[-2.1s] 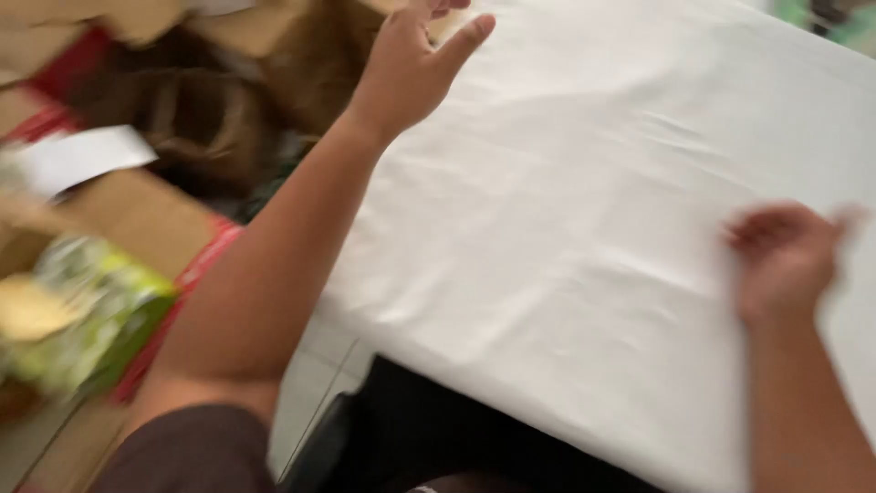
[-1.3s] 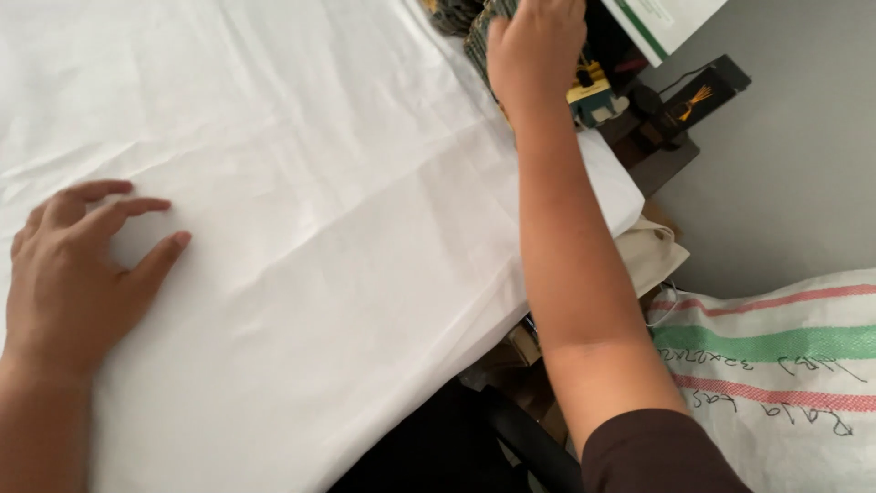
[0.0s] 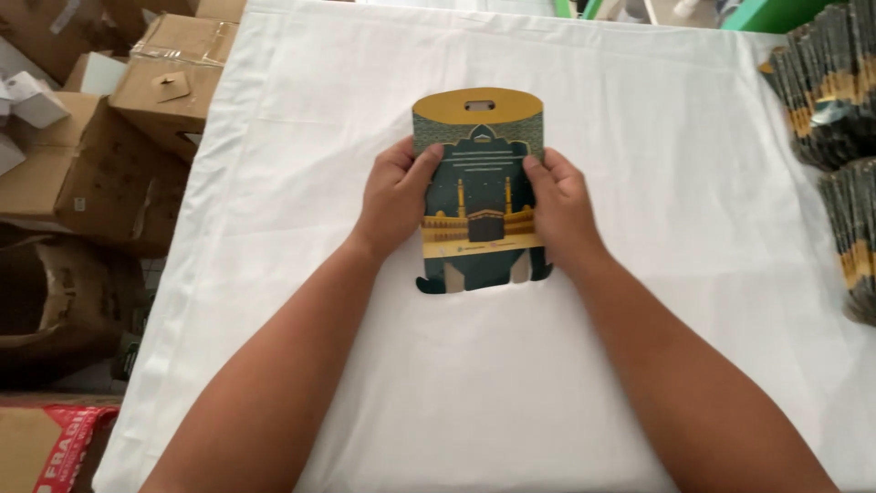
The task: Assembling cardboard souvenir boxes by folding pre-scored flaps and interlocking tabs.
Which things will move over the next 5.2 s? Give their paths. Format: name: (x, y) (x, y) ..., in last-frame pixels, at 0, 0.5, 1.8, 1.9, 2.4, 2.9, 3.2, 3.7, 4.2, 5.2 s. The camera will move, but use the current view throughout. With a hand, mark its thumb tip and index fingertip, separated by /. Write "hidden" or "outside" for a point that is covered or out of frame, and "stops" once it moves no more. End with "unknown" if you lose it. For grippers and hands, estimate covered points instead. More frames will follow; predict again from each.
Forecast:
green and gold cardboard souvenir box: (480, 192) (474, 207) (511, 179) (511, 183) (500, 175) (520, 185) (520, 202) (519, 203) (508, 197) (516, 188)
left hand: (452, 139)/(461, 160) (416, 125)/(430, 171) (491, 242)/(464, 114) (498, 267)/(478, 116) (511, 246)/(450, 114) (518, 244)/(464, 139) (476, 235)/(493, 190) (465, 203)/(492, 193) (452, 181)/(467, 149) (483, 235)/(492, 210)
right hand: (531, 160)/(512, 158) (518, 182)/(530, 182) (517, 222)/(552, 122) (514, 238)/(539, 130) (521, 234)/(555, 127) (541, 218)/(551, 171) (544, 223)/(539, 186) (562, 217)/(542, 191) (578, 231)/(599, 202) (519, 251)/(555, 212)

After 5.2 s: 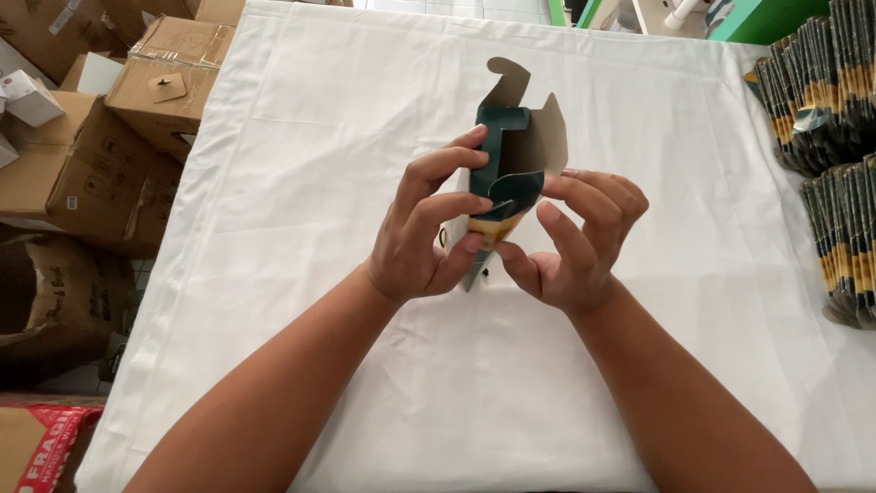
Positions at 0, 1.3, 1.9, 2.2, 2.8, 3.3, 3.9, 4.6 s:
green and gold cardboard souvenir box: (504, 185) (504, 185) (502, 179) (506, 177) (499, 185) (500, 180) (500, 182) (526, 170)
left hand: (470, 230)/(480, 207) (473, 233)/(484, 227) (450, 165)/(430, 96) (504, 242)/(470, 165) (509, 265)/(524, 214) (494, 245)/(506, 205) (487, 234)/(498, 215) (468, 195)/(486, 171)
right hand: (506, 248)/(541, 209) (520, 227)/(523, 222) (538, 203)/(561, 175) (546, 187)/(538, 168) (529, 250)/(529, 227) (524, 230)/(530, 223) (514, 232)/(524, 222) (528, 200)/(543, 170)

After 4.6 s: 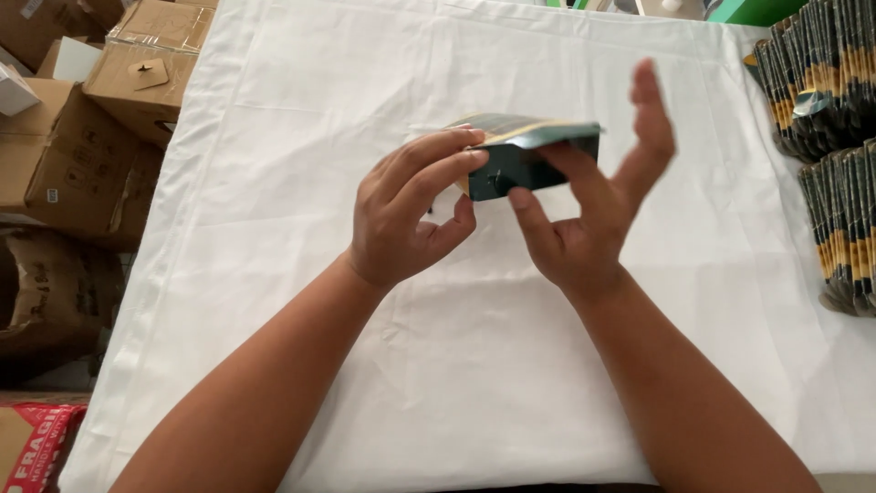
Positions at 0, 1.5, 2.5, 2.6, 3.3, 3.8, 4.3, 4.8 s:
green and gold cardboard souvenir box: (520, 157) (517, 161) (509, 158) (510, 158) (477, 154) (479, 159) (489, 164) (483, 159)
left hand: (460, 184)/(479, 159) (482, 185)/(488, 158) (485, 186)/(492, 153) (485, 184)/(493, 152) (460, 167)/(461, 114) (477, 176)/(481, 163) (496, 187)/(491, 190) (491, 196)/(490, 175)
right hand: (523, 188)/(538, 157) (522, 175)/(524, 189) (502, 179)/(503, 177) (501, 178)/(501, 175) (523, 172)/(522, 136) (510, 169)/(532, 140) (517, 164)/(543, 152) (507, 169)/(529, 151)

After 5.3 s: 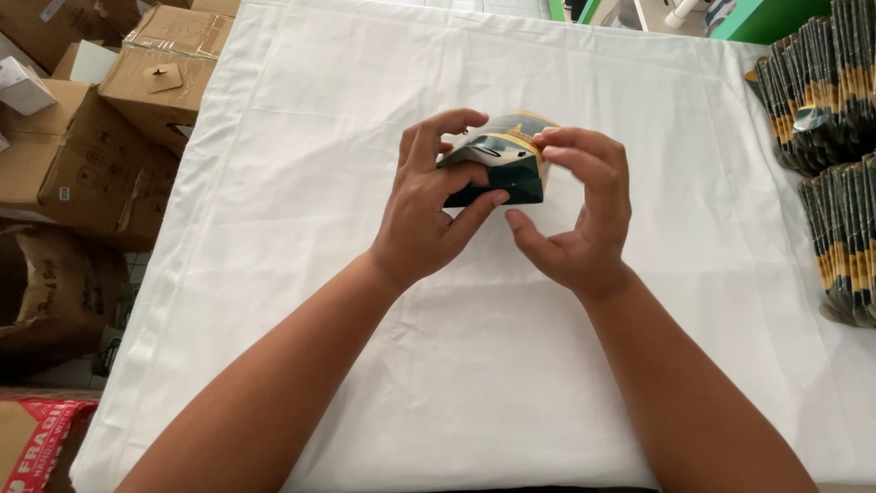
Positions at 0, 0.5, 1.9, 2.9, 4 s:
green and gold cardboard souvenir box: (495, 162) (491, 162) (513, 170) (529, 208) (508, 173)
left hand: (502, 191)/(490, 194) (474, 201)/(459, 126) (493, 221)/(477, 131) (523, 280)/(524, 234) (517, 235)/(507, 194)
right hand: (512, 202)/(543, 161) (538, 193)/(542, 149) (503, 218)/(569, 128) (608, 158)/(579, 169) (527, 192)/(554, 161)

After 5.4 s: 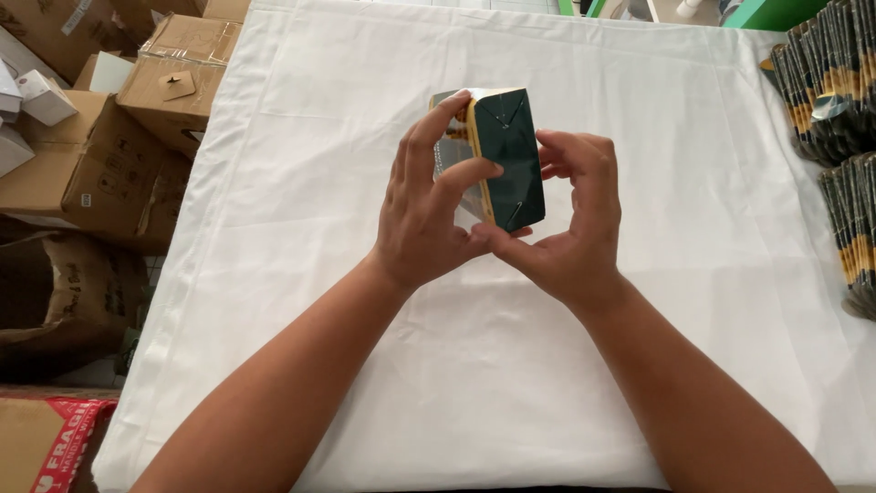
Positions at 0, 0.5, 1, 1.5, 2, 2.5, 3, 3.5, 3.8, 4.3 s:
green and gold cardboard souvenir box: (493, 159) (510, 176) (507, 179) (506, 182) (502, 95) (553, 133) (498, 169) (495, 178) (499, 172) (495, 185)
left hand: (533, 221)/(494, 165) (498, 200)/(472, 134) (485, 202)/(479, 160) (495, 216)/(493, 198) (468, 156)/(427, 102) (516, 220)/(467, 138) (516, 230)/(465, 121) (512, 227)/(470, 133) (513, 227)/(468, 133) (499, 228)/(455, 164)
right hand: (480, 223)/(548, 138) (545, 203)/(574, 144) (548, 200)/(548, 167) (544, 208)/(541, 197) (502, 223)/(486, 233) (587, 128)/(597, 120) (664, 145)/(575, 113) (501, 109)/(530, 145) (530, 78)/(520, 129) (552, 172)/(555, 158)

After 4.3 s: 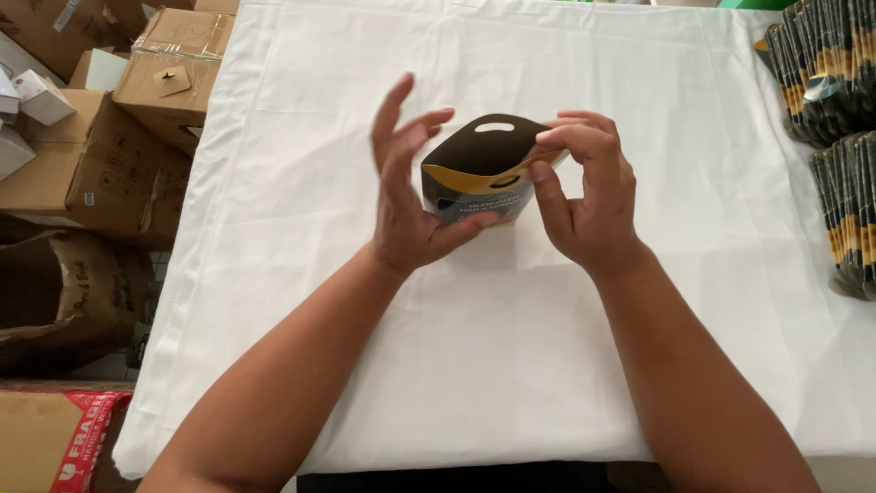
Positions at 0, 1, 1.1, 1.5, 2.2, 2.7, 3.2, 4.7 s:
left hand: (490, 216)/(447, 155) (461, 166)/(457, 147) (465, 165)/(462, 141) (479, 167)/(448, 148) (472, 218)/(474, 113) (473, 162)/(467, 156) (451, 146)/(466, 147) (457, 142)/(469, 169)
right hand: (541, 160)/(543, 146) (529, 170)/(546, 145) (521, 174)/(534, 135) (516, 167)/(551, 136) (492, 226)/(516, 117) (548, 150)/(538, 121) (542, 157)/(515, 147) (494, 183)/(498, 171)

